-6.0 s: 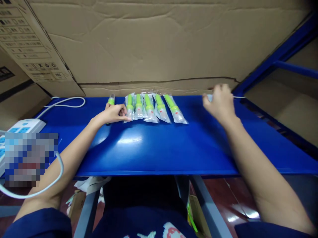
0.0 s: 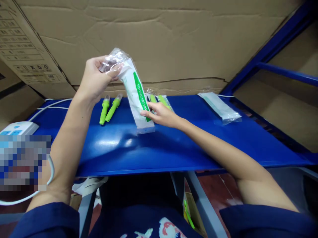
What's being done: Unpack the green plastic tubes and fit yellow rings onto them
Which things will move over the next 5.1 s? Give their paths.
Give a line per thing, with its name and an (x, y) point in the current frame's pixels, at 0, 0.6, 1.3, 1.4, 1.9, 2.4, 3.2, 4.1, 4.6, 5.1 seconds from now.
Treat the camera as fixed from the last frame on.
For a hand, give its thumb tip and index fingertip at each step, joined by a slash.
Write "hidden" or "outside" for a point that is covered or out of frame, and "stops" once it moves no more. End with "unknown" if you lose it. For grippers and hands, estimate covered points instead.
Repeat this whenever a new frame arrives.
green plastic tube: (110, 66) (117, 104) (120, 103) (119, 105) (117, 108) stops
green plastic tube: (154, 100) (154, 100) (154, 100) (154, 100) (154, 100) (150, 103) (151, 104) (154, 107) (152, 107) (154, 110)
clear bag with paper label: (135, 93) (219, 98) (213, 101) (211, 101) (222, 107) stops
left hand: (126, 65)/(121, 64) (122, 84)/(123, 82) (131, 99)/(130, 95) (133, 99)/(132, 96) (147, 120)/(141, 118) (148, 123)/(143, 118) (145, 118)/(147, 114) (142, 121)/(146, 122) (143, 117)/(147, 118) (141, 118)/(146, 120)
right hand: (138, 113)/(143, 114) (229, 101)/(223, 92) (201, 93)/(210, 100) (202, 98)/(214, 102) (165, 103)/(164, 99) (157, 114)/(155, 114) (155, 114)/(153, 114) (159, 117)/(158, 118) (164, 120)/(158, 122) (166, 129)/(161, 132)

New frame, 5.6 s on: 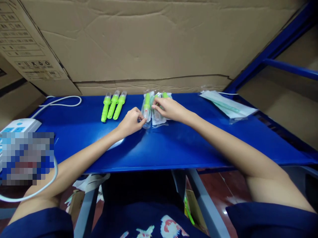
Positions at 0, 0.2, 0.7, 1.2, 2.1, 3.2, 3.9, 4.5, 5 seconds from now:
green plastic tube: (147, 106) (147, 106) (145, 106) (136, 74) (123, 111) (128, 110) stops
green plastic tube: (157, 109) (157, 109) (157, 109) (157, 109) (157, 109) (159, 104) (158, 103) (156, 107) (149, 101)
green plastic tube: (166, 97) (166, 97) (166, 97) (166, 97) (166, 97) (169, 103) (167, 100) stops
clear bag with paper label: (147, 110) (146, 110) (144, 110) (147, 95) (242, 48) (227, 105) stops
clear bag with paper label: (158, 115) (158, 115) (158, 115) (158, 115) (158, 115) (159, 110) (158, 109) (156, 110) (150, 113)
clear bag with paper label: (168, 97) (168, 97) (168, 97) (168, 97) (168, 97) (171, 109) stops
left hand: (145, 120)/(144, 124) (145, 122)/(141, 126) (142, 115)/(137, 116) (112, 38)/(118, 30) (137, 91)/(136, 98) (163, 112)/(176, 111) (165, 110)/(172, 104) (160, 122)/(149, 118) (149, 100)/(143, 102)
right hand: (154, 108)/(153, 110) (152, 108)/(144, 105) (148, 111)/(142, 103) (143, 100)/(143, 100) (238, 59)/(245, 39) (172, 118)/(175, 115) (174, 129)/(177, 131) (159, 110)/(155, 105) (160, 114)/(157, 107)

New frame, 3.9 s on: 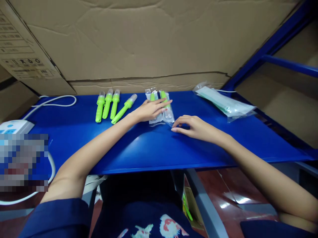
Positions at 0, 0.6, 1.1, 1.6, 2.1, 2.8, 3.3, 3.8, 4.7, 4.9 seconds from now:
green plastic tube: (124, 109) (124, 109) (124, 109) (124, 109) (124, 109) (123, 102) (120, 106) stops
green plastic tube: (154, 102) (153, 106) (144, 101) (140, 76) (131, 111) (133, 113) (134, 104) stops
green plastic tube: (166, 102) (166, 102) (166, 102) (166, 102) (166, 102) (166, 102) (161, 102) (162, 103) (135, 84) (142, 107)
clear bag with paper label: (155, 108) (153, 109) (145, 114) (167, 88) (225, 44) (222, 82) (221, 102) stops
clear bag with paper label: (168, 110) (168, 110) (168, 110) (168, 110) (168, 110) (168, 110) (166, 107) (165, 104) (190, 96) (212, 80)
left hand: (162, 109)/(170, 102) (158, 121)/(146, 118) (146, 99)/(139, 101) (128, 39)/(121, 60) (141, 76)/(139, 83) (142, 99)/(140, 90) (172, 120)/(167, 121) (168, 112)/(162, 114) (112, 46)/(130, 50) (144, 77)/(148, 82)
right hand: (172, 128)/(174, 130) (157, 108)/(152, 104) (158, 113)/(154, 106) (154, 105)/(152, 104) (200, 77)/(201, 75) unknown

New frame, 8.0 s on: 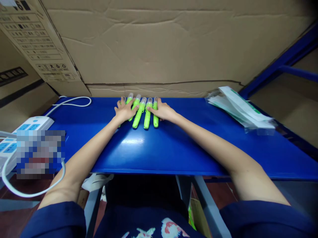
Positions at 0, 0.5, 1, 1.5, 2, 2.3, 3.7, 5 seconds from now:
green plastic tube: (121, 112) (141, 113) (162, 113) (168, 115) stops
green plastic tube: (128, 104) (148, 108) (167, 107) (171, 110) stops
green plastic tube: (135, 107) (155, 110) (174, 109) (179, 110) stops
green plastic tube: (140, 113) (160, 121) (182, 119) (181, 100) (151, 102) (146, 101) (173, 83) (173, 94)
green plastic tube: (148, 113) (170, 117) (188, 111) (196, 119) stops
green plastic tube: (156, 113) (176, 114) (194, 108) stops
clear plastic cap: hidden hidden hidden hidden hidden hidden (134, 98) (120, 94)
small white bulb insert: hidden hidden hidden hidden hidden hidden (137, 98) (146, 96)
left hand: (138, 105)/(133, 98) (161, 115)/(155, 105) (183, 110)/(173, 101) (172, 103)/(177, 86) (150, 109)/(145, 108) (147, 96)/(146, 112) (139, 100)/(137, 97) (143, 91)/(138, 86)
right hand: (145, 107)/(155, 101) (167, 113)/(172, 107) (188, 106)/(189, 100) (179, 102)/(179, 88) (155, 103)/(154, 101) (153, 102)/(148, 100) (174, 74)/(171, 78) (180, 81)/(177, 90)

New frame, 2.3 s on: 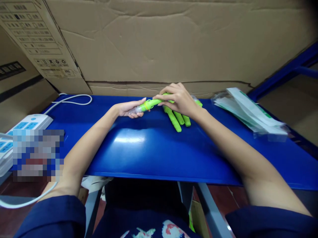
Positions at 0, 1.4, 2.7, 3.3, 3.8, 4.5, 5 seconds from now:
green plastic tube: (172, 118) (172, 118) (172, 118) (172, 116) (171, 121) (166, 113) (169, 111)
green plastic tube: (153, 103) (180, 84) (180, 95) (215, 95) (206, 104) (215, 106) (215, 106)
clear plastic cap: hidden (137, 98) (122, 93) (123, 95) stops
small white bulb insert: hidden (140, 97) (150, 96) stops
left hand: (151, 96)/(149, 113) (142, 100)/(139, 96) (147, 90)/(141, 85) (167, 120)/(172, 114) (160, 113)/(170, 108) (162, 118)/(158, 109) (165, 104)/(159, 122)
right hand: (157, 103)/(152, 100) (182, 73)/(176, 77) (187, 81)/(183, 90) (215, 95)/(218, 90) (207, 108)/(210, 100) (169, 117)/(166, 113) (173, 109)/(164, 110)

